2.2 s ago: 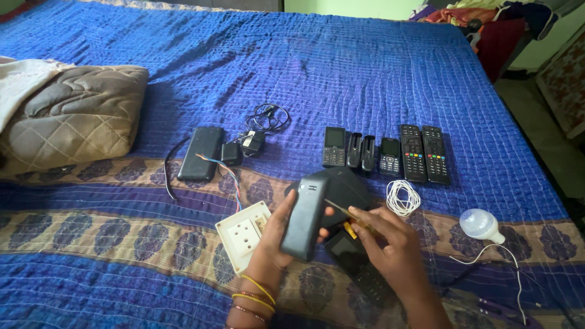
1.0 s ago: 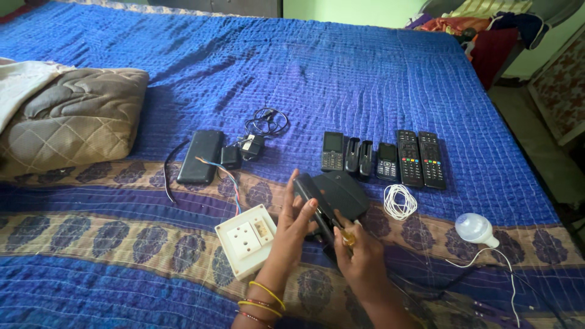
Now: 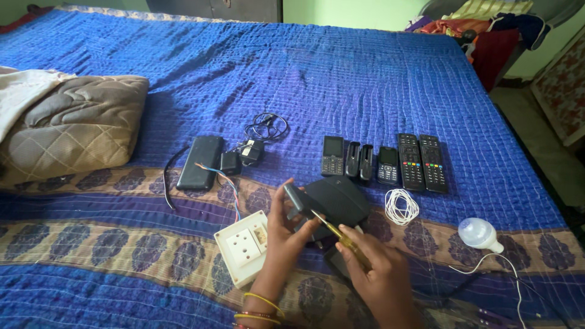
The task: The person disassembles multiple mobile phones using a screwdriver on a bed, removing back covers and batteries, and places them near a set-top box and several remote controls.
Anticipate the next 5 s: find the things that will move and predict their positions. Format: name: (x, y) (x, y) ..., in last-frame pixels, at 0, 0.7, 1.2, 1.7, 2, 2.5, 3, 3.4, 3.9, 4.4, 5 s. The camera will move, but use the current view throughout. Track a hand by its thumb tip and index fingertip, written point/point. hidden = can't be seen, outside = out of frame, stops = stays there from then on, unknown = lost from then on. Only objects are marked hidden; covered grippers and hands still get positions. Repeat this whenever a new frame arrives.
dark mobile phone body with white label: (302, 204) (301, 205) (322, 221) (319, 222) (304, 224) (305, 226) (306, 225) (311, 222) (313, 224) (320, 229) (283, 214)
dark phone back cover: (299, 203) (298, 205) (322, 219) (335, 228) (358, 230) (357, 231) (356, 240) (357, 246) (358, 255) (359, 263) (356, 238)
yellow-handled screwdriver: (341, 238) (333, 235) (378, 209) (374, 227) (397, 210) (395, 214) (384, 222) (361, 244) (323, 253) (404, 218) (380, 222)
left hand: (321, 221)/(291, 181) (323, 220)/(294, 186) (331, 237)/(311, 197) (325, 236)/(322, 200) (302, 207)/(319, 208) (278, 198)/(309, 196) (283, 200)/(308, 190) (284, 206)/(307, 194) (298, 207)/(313, 189) (298, 205)/(331, 207) (253, 196)/(270, 174)
right hand: (341, 248)/(344, 226) (335, 249)/(337, 231) (379, 222)/(372, 221) (348, 243)/(367, 244) (365, 231)/(389, 238) (362, 232)/(387, 239) (358, 233)/(380, 242) (341, 240)/(346, 221) (324, 257)/(322, 249) (375, 224)/(380, 229) (357, 238)/(374, 236)

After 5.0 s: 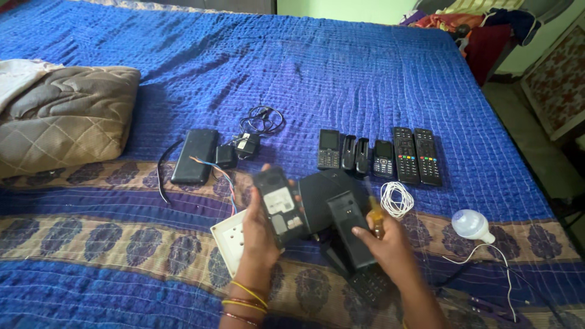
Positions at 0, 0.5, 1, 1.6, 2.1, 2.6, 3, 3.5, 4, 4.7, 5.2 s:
dark mobile phone body with white label: (280, 206) (310, 218) (323, 226) (327, 227) (317, 225) (293, 213) (293, 210) (293, 208) (287, 209) (312, 220) (306, 218)
dark phone back cover: (352, 229) (356, 222) (352, 235) (351, 237) (346, 234) (332, 217) (328, 215) (344, 209) (334, 240) hidden hidden
yellow-handled screwdriver: (376, 214) (396, 206) (375, 216) (377, 207) (374, 209) (366, 213) (364, 214) (380, 208) (374, 212) (360, 219) (364, 212)
left hand: (250, 187)/(266, 166) (287, 195)/(307, 179) (341, 224)/(330, 198) (345, 226)/(338, 202) (331, 217)/(320, 194) (305, 201)/(297, 185) (303, 202)/(294, 185) (292, 194)/(294, 186) (251, 195)/(290, 186) (286, 211)/(310, 191) (275, 198)/(317, 200)
right hand: (353, 229)/(369, 228) (361, 224)/(386, 229) (351, 218)/(368, 231) (356, 210)/(362, 222) (346, 222)/(369, 230) (359, 227)/(346, 220) (360, 224)/(341, 225) (365, 221)/(351, 213) (342, 232)/(357, 228) (326, 239)/(347, 241) (338, 227)/(352, 234)

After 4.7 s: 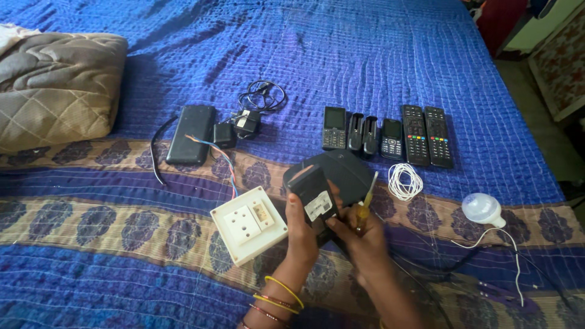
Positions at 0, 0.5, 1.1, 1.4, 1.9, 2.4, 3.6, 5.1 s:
yellow-handled screwdriver: (367, 203) (370, 195) (361, 201) (357, 202) (363, 198) (362, 200) (363, 202) (347, 230)
left hand: (290, 194)/(314, 174) (276, 181)/(321, 183) (285, 187)/(323, 182) (284, 181)/(325, 183) (283, 184)/(324, 181) (288, 187)/(322, 183) (290, 187)/(319, 180) (288, 178)/(325, 180)
right hand: (330, 223)/(352, 226) (343, 211)/(357, 218) (327, 219)/(348, 220) (326, 215)/(346, 221) (334, 216)/(351, 219) (333, 214)/(349, 223) (329, 215)/(349, 222) (346, 222)/(346, 219)

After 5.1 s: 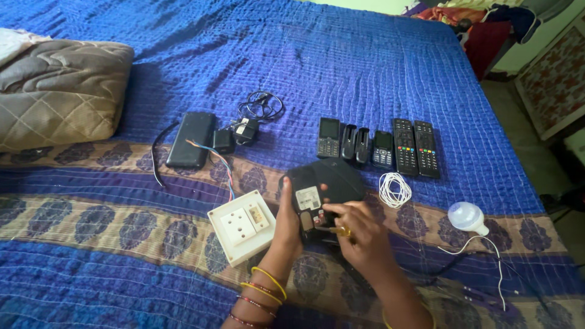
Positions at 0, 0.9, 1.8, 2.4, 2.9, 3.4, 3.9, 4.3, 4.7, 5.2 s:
dark mobile phone body with white label: (309, 203) (315, 209) (316, 211) (324, 216) (314, 212) (319, 215) (329, 218) (321, 217) stops
yellow-handled screwdriver: (338, 230) (338, 229) (348, 224) (354, 217) (361, 219) (355, 227) (343, 236) (314, 240) (361, 222) (330, 242)
left hand: (283, 180)/(318, 183) (294, 182)/(329, 192) (295, 183)/(329, 193) (310, 186)/(337, 198) (293, 181)/(331, 196) (299, 184)/(334, 197) (311, 191)/(341, 203) (304, 189)/(334, 199) (295, 187)/(328, 199) (300, 187)/(332, 199)
right hand: (338, 223)/(337, 219) (332, 229)/(335, 225) (333, 217)/(344, 227) (330, 229)/(352, 226) (333, 230)/(336, 218) (333, 225)/(336, 220) (335, 232)/(330, 222) (330, 241)/(324, 230) (344, 227)/(339, 217) (331, 242)/(329, 232)

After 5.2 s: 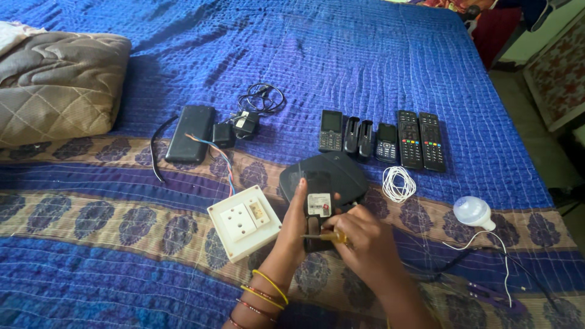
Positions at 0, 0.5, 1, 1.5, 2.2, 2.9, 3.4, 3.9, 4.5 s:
dark mobile phone body with white label: (319, 209) (322, 210) (323, 206) (303, 198) (312, 201) (313, 201) (315, 204) (307, 200) (310, 203)
yellow-handled screwdriver: (331, 238) (322, 243) (309, 237) (343, 213) (334, 227) (354, 220) (348, 223) (355, 204) (327, 225)
left hand: (301, 181)/(333, 194) (301, 184)/(337, 197) (307, 186)/(332, 192) (279, 174)/(307, 168) (300, 176)/(317, 161) (303, 176)/(318, 160) (309, 180)/(325, 165) (296, 175)/(311, 158) (291, 174)/(310, 161)
right hand: (332, 237)/(330, 227) (335, 238)/(329, 228) (330, 236)/(327, 229) (349, 222)/(351, 223) (330, 234)/(336, 226) (345, 223)/(349, 212) (340, 224)/(347, 217) (356, 212)/(355, 202) (333, 235)/(325, 213)

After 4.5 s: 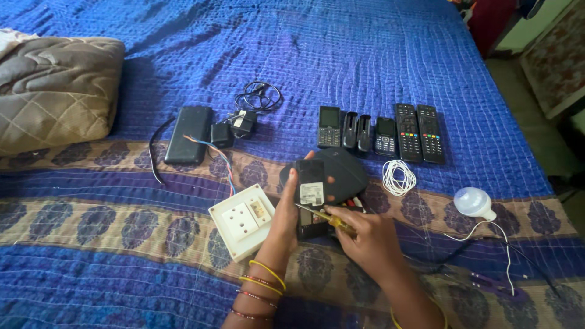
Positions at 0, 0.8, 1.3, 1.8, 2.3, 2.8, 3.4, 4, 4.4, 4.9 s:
dark mobile phone body with white label: (312, 197) (317, 201) (321, 202) (318, 203) (312, 200) (312, 199) (316, 200) (318, 200) (319, 202) (289, 189)
yellow-handled screwdriver: (329, 219) (334, 212) (333, 212) (331, 219) (324, 234) (339, 224) (328, 229) (327, 228) (325, 230) (392, 184)
left hand: (292, 170)/(310, 155) (302, 172)/(322, 158) (306, 174)/(325, 160) (299, 176)/(318, 161) (294, 174)/(313, 159) (290, 172)/(310, 157) (296, 173)/(315, 159) (298, 175)/(316, 159) (299, 176)/(319, 161) (262, 165)/(286, 146)
right hand: (335, 229)/(327, 207) (336, 224)/(334, 213) (336, 224)/(336, 211) (336, 230)/(334, 218) (340, 243)/(321, 216) (343, 232)/(326, 208) (333, 237)/(323, 218) (333, 235)/(326, 215) (333, 238)/(328, 216) (384, 193)/(391, 189)

